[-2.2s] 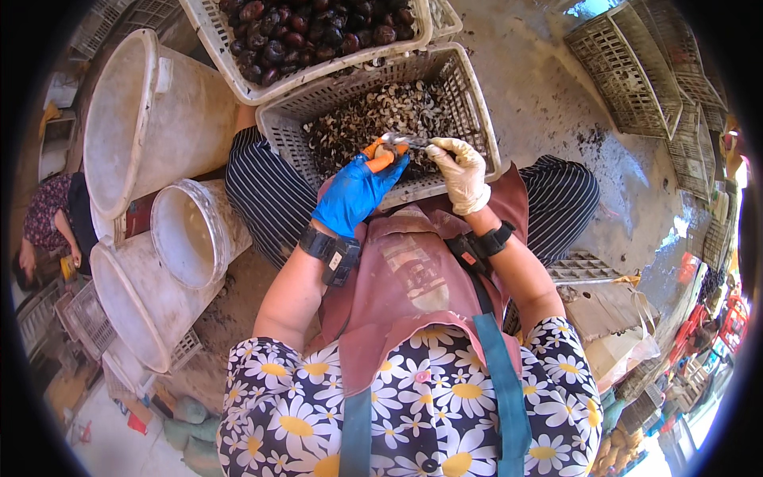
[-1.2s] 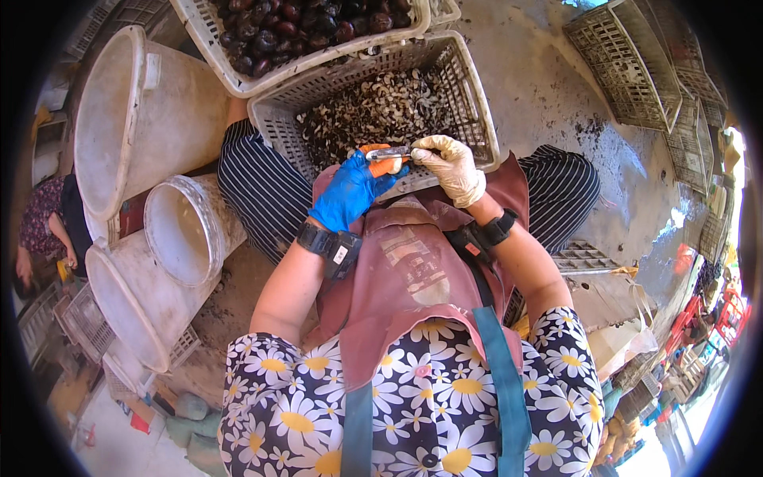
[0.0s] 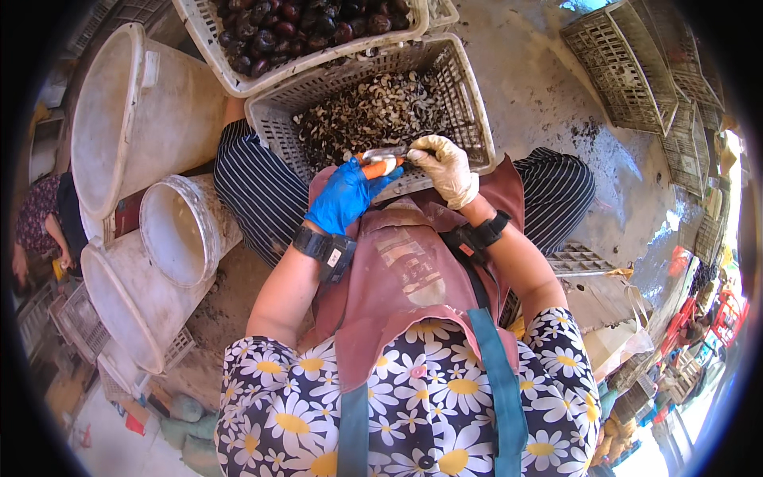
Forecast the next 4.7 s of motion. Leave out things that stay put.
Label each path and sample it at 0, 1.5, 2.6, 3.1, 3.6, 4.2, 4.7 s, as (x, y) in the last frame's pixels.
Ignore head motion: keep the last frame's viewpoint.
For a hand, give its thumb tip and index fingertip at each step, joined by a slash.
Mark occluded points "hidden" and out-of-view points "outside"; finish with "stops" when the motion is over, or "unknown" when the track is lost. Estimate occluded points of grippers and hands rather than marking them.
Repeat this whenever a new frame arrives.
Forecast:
small metal peeling knife: (391, 153) (405, 139) (417, 142) (415, 143) (400, 155) (404, 154) (400, 159)
left hand: (379, 162)/(387, 150) (382, 161)/(397, 149) (387, 165)/(395, 147) (392, 164)/(392, 151) (393, 167)/(392, 158) (389, 168)/(395, 159) (396, 169)/(390, 144)
right hand: (414, 154)/(416, 147) (420, 146)/(419, 146) (436, 152)/(438, 148) (429, 150)/(431, 146) (420, 157)/(423, 150) stops

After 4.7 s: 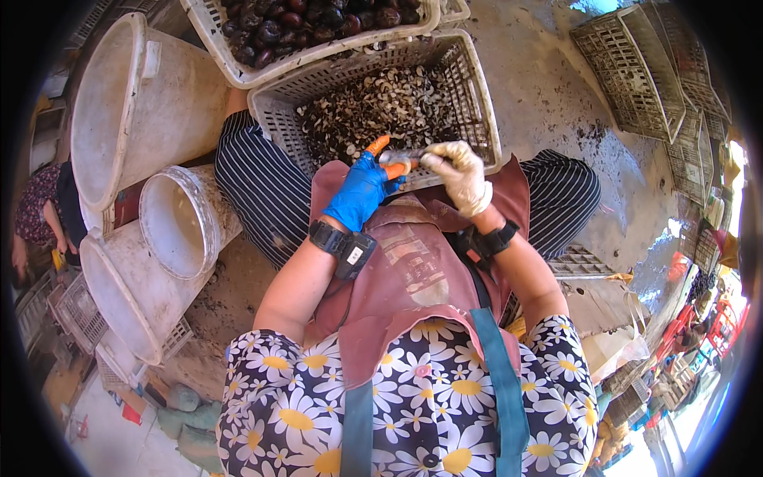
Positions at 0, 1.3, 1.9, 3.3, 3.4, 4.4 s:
small metal peeling knife: (405, 156) hidden (403, 107) (388, 135) (391, 135) (403, 140)
water chestnut: hidden hidden (345, 95) (364, 147) (365, 146) (385, 156)
left hand: (401, 166)/(395, 140) (336, 23)/(320, 7) (354, 107)/(348, 77) (375, 150)/(373, 138) (377, 150)/(374, 136) (395, 169)/(394, 148)
right hand: (426, 159)/(431, 154) (443, 132)/(441, 143) (424, 119)/(423, 121) (405, 139)/(405, 142) (409, 140)/(409, 142) (420, 147)/(422, 145)

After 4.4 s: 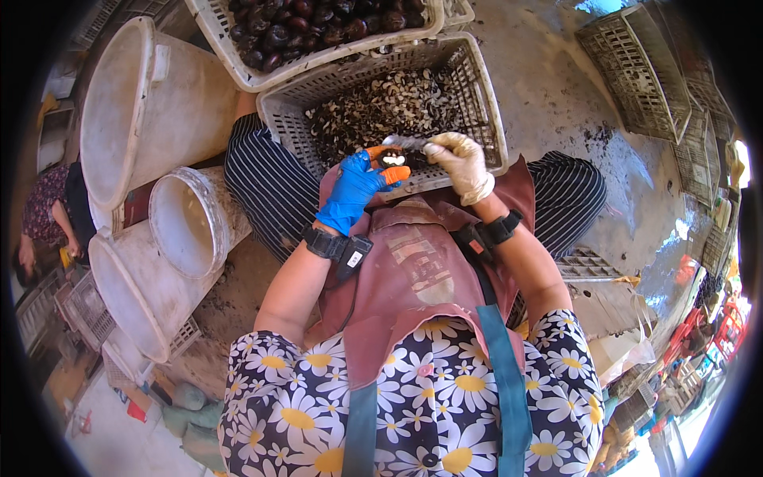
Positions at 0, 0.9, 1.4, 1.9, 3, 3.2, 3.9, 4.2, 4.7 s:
small metal peeling knife: (410, 142) (422, 139) (426, 139) (428, 140) (402, 165) (413, 155) (431, 142) (403, 158) (422, 139)
water chestnut: (392, 157) (402, 162) (399, 164) (405, 168) (387, 172) (397, 177) (398, 170) (385, 160) (393, 161)
left hand: (402, 170)/(401, 150) (414, 179)/(411, 152) (407, 180)/(407, 157) (413, 185)/(415, 160) (400, 181)/(398, 166) (402, 190)/(404, 174) (408, 189)/(410, 166) (402, 176)/(399, 149) (405, 179)/(400, 150)
right hand: (427, 149)/(428, 147) (438, 148)/(438, 144) (441, 147)/(441, 144) (445, 146)/(444, 144) (419, 164)/(421, 160) (432, 157)/(436, 156) (445, 150)/(449, 151) (422, 159)/(424, 155) (439, 146)/(441, 145)

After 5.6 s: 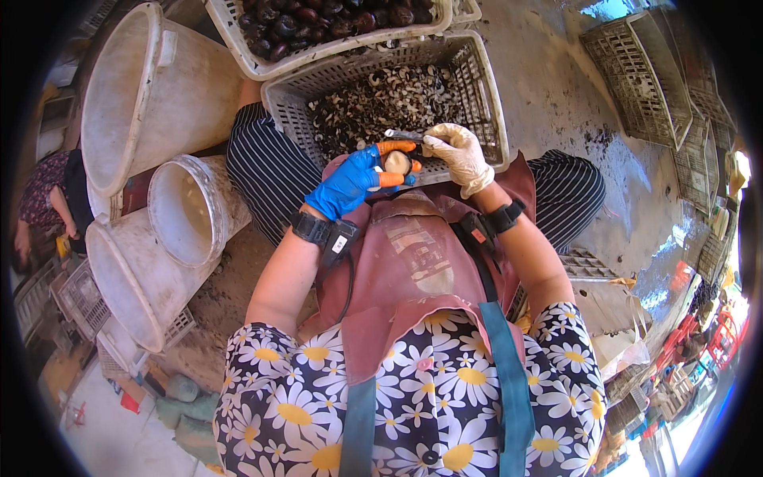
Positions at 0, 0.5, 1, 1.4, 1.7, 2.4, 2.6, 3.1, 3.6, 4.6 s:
small metal peeling knife: (410, 136) (410, 143) (428, 138) (398, 148) (396, 152) (420, 139) (407, 145) (401, 150) (425, 154) (424, 132)
water chestnut: (397, 163) (398, 151) (393, 158) (390, 147) (394, 157) (393, 157) (395, 158) (397, 157) (400, 159) (404, 150)
left hand: (401, 181)/(413, 152) (406, 165)/(411, 151) (393, 161)/(400, 143) (387, 156)/(397, 144) (393, 155)/(400, 142) (387, 154)/(398, 143) (389, 158)/(402, 145) (395, 153)/(404, 141) (402, 161)/(393, 130) (393, 153)/(407, 145)
right hand: (425, 142)/(424, 140) (434, 147)/(436, 143) (437, 144)/(440, 142) (424, 144)/(428, 139) (422, 148)/(424, 142) (429, 144)/(432, 141) (425, 147)/(427, 143) (425, 148)/(428, 143) (433, 154)/(439, 154) (438, 143)/(442, 139)

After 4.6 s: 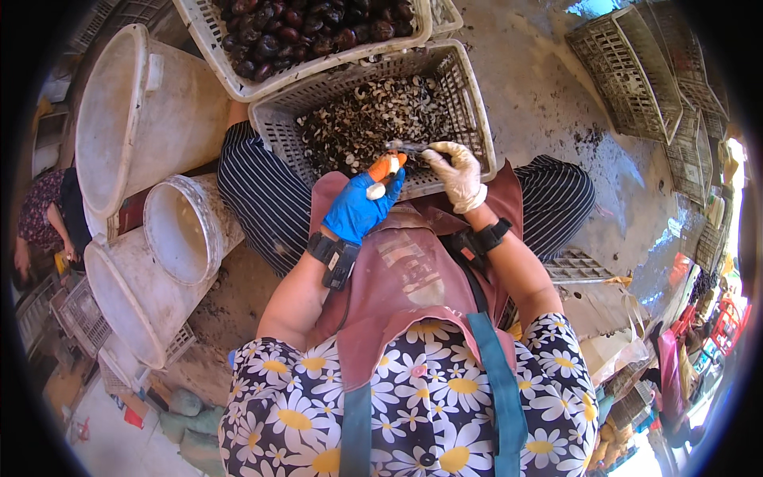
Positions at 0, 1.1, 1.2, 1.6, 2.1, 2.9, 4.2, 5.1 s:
small metal peeling knife: (410, 145) (391, 162) (411, 145) (409, 149) (413, 148) (404, 152) (431, 122) (417, 148)
water chestnut: hidden hidden hidden hidden hidden hidden (369, 69) (378, 171)
left hand: (381, 169)/(394, 159) (387, 170)/(389, 155) (390, 168)/(391, 154) (386, 168)/(393, 154) (384, 170)/(392, 157) (388, 172)/(396, 155) (364, 75)/(370, 57) (383, 182)/(385, 164)
right hand: (424, 157)/(428, 152) (417, 160)/(423, 152) (425, 154)/(429, 148) (424, 156)/(426, 149) (425, 155)/(428, 151) (420, 161)/(423, 157) (439, 130)/(434, 141) (427, 153)/(431, 153)

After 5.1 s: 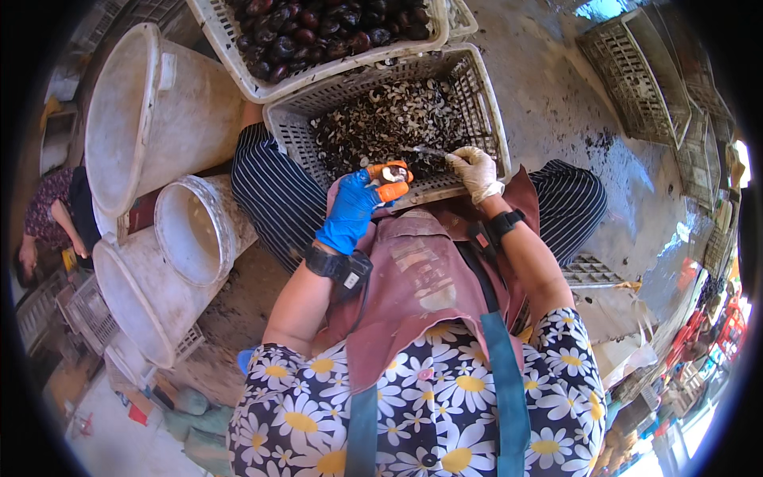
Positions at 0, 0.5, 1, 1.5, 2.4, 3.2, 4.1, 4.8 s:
small metal peeling knife: (432, 151) (432, 150) (431, 147) (418, 167) (398, 148) (407, 151) (415, 161) (420, 181)
water chestnut: (395, 174) (399, 180) (399, 173) (387, 175) (397, 166) (402, 170) (381, 162) (390, 189)
left hand: (400, 186)/(401, 168) (406, 194)/(408, 171) (411, 192)/(406, 163) (396, 192)/(395, 162) (407, 186)/(400, 155) (409, 192)/(412, 165) (396, 175)/(389, 147) (396, 206)/(401, 181)
right hand: (441, 157)/(446, 157) (441, 154)/(444, 154) (445, 156)/(446, 155) (442, 162)/(445, 153) (419, 155)/(416, 160) (423, 158)/(420, 159) (436, 166)/(436, 165) (437, 176)/(439, 171)

